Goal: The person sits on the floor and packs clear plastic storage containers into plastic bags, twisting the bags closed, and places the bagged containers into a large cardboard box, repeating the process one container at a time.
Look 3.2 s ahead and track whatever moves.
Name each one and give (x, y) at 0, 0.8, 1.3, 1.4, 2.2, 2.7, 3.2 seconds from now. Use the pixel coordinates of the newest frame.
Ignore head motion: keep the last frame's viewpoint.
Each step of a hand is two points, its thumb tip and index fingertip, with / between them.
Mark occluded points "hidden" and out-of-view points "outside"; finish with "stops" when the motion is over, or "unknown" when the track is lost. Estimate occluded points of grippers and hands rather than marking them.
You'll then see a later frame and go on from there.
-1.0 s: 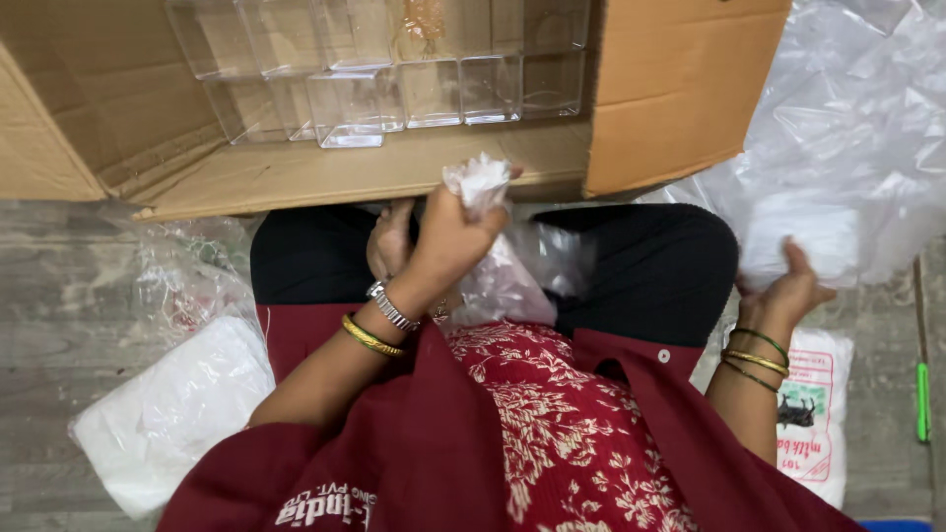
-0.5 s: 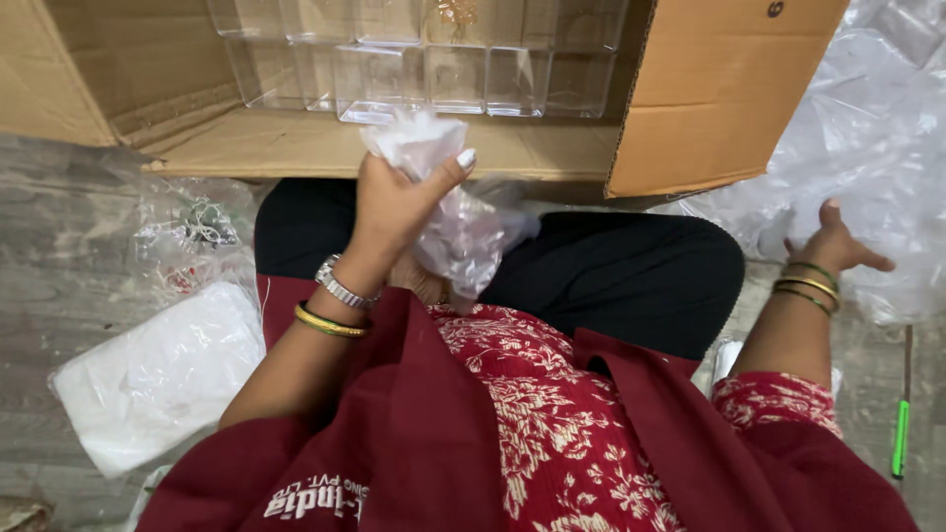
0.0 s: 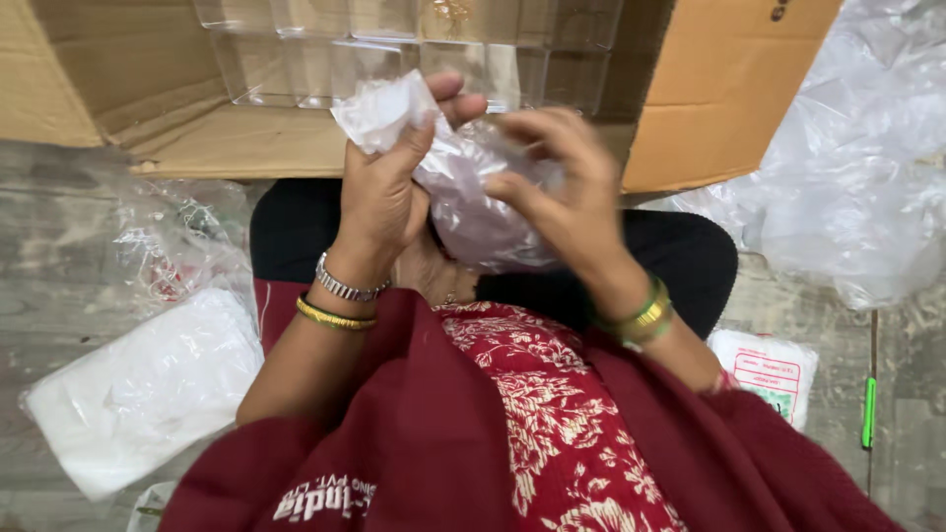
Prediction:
bunch of plastic bags: (455, 185) (327, 193) (293, 193) (298, 207) (357, 163) (328, 185) (403, 274)
single clear plastic bag: hidden hidden (314, 134) (305, 134) outside (390, 10) (536, 298)
clear plastic container: (370, 71) (370, 71) (370, 71) (370, 71) (376, 53) (400, 63) (536, 315)
left hand: (420, 112)/(435, 77) (310, 135)/(293, 118) (253, 128)/(241, 113) (221, 107)/(215, 101) (327, 28)/(317, 32) (302, 40)/(309, 52) (481, 186)/(469, 187)
right hand: (515, 177)/(526, 147) (345, 141)/(339, 108) (338, 95)/(343, 75) (335, 92)/(328, 87) (372, 13)/(377, 28) (420, 47)/(409, 34) (560, 261)/(533, 251)

